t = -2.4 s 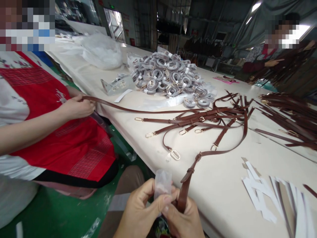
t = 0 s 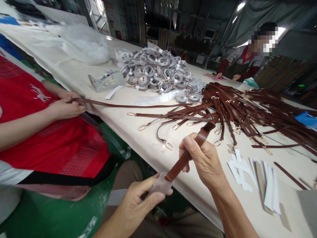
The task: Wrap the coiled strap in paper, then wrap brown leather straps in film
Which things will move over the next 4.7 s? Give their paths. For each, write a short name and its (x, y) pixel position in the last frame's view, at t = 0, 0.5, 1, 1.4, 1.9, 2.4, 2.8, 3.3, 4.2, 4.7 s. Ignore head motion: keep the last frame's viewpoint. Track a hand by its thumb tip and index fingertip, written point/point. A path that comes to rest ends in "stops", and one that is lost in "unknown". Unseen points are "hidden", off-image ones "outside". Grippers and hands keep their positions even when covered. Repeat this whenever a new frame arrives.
brown leather strap with gold buckle: (206, 131) (188, 143) (187, 144) (191, 133) (194, 138) (194, 150) (195, 146) (205, 144) (203, 143) (203, 134)
translucent plastic film sleeve: (159, 186) (156, 186) (153, 186) (149, 186) (154, 176) (165, 185) (169, 185) (172, 181) (173, 186) (159, 178)
right hand: (185, 139)/(182, 152) (158, 167)/(148, 169) (176, 147)/(168, 152) (164, 155)/(159, 157) (161, 163)/(155, 163) (183, 162)/(174, 167) (183, 163)/(174, 167) (189, 162)/(179, 163) (189, 162)/(181, 166) (186, 152)/(176, 157)

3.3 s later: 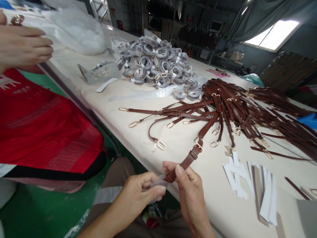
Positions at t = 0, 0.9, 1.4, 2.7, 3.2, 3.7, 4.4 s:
brown leather strap with gold buckle: (198, 147) (196, 145) (195, 137) (182, 154) (184, 157) (107, 179) (120, 147)
translucent plastic film sleeve: (158, 186) (160, 191) (143, 183) (155, 182) hidden hidden (77, 191)
left hand: (166, 188)/(159, 194) (166, 194)/(169, 179) (148, 188)/(139, 194) (165, 186)/(162, 186) unknown
right hand: (178, 166)/(168, 167) (178, 166)/(170, 170) (172, 158)/(161, 162) (174, 164)/(164, 160) (179, 159)/(167, 166) (75, 198)/(60, 209) (97, 158)/(99, 160)

